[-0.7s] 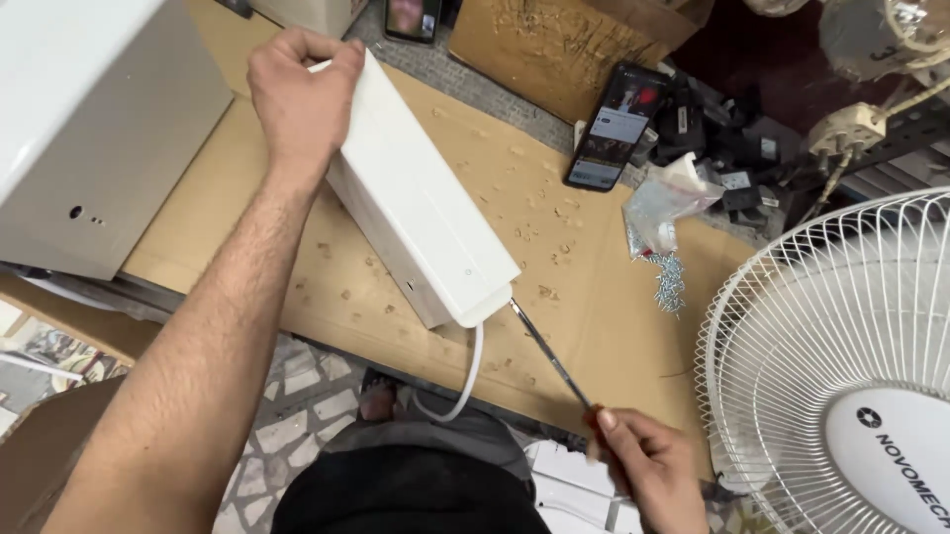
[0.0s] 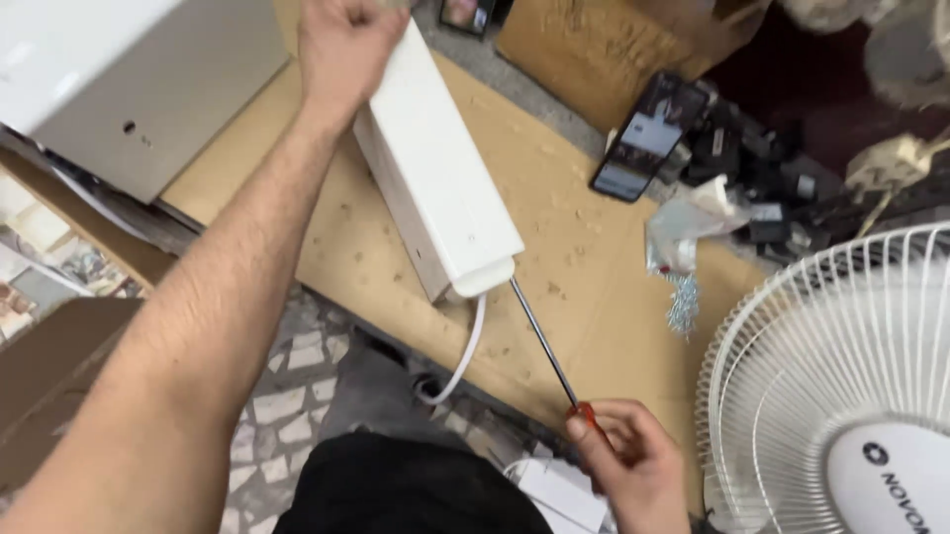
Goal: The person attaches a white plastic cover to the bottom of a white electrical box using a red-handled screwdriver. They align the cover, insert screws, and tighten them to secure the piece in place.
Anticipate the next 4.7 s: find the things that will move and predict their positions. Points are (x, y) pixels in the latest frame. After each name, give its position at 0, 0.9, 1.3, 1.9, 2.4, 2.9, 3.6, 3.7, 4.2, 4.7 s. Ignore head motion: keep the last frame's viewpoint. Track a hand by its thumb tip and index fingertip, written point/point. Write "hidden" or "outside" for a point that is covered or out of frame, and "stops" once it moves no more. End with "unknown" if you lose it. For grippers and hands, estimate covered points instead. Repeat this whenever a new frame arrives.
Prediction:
red-handled screwdriver: (564, 383) (568, 363) (574, 376) (555, 409) (516, 401) (515, 398) (524, 395) (517, 403) (510, 386) (518, 393)
left hand: (394, 6)/(379, 18) (400, 12)/(390, 21) (396, 18)/(390, 26) (396, 21)/(390, 30) (397, 16)/(392, 38) (397, 17)/(392, 38) (388, 16)/(375, 21) (392, 18)/(382, 24) (391, 4)/(382, 22) (392, 5)/(379, 17)
right hand: (577, 428)/(576, 417) (588, 411)/(598, 392) (573, 420)/(592, 393) (559, 453)/(572, 429) (521, 447)/(537, 423) (518, 435)/(534, 418) (538, 437)/(544, 417) (525, 444)/(542, 417) (519, 429)/(518, 414) (533, 432)/(532, 421)

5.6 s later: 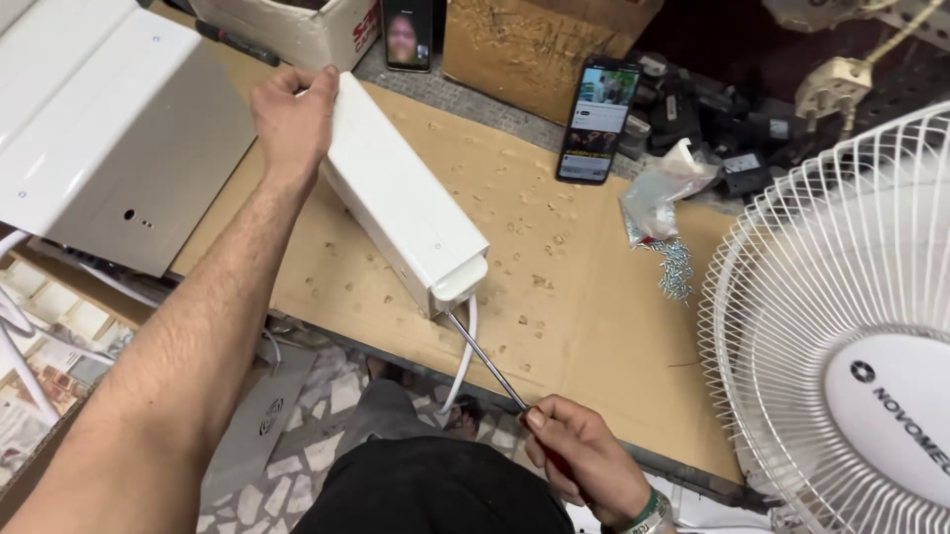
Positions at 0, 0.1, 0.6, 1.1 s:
red-handled screwdriver: (511, 393) (512, 394) (607, 309) (613, 298)
left hand: (329, 69)/(327, 88) (331, 69)/(329, 87) (342, 89)/(342, 96) (342, 99)/(354, 92)
right hand: (538, 416)/(528, 429) (537, 428)/(531, 440) (583, 345)/(609, 323) (493, 299)/(500, 294)

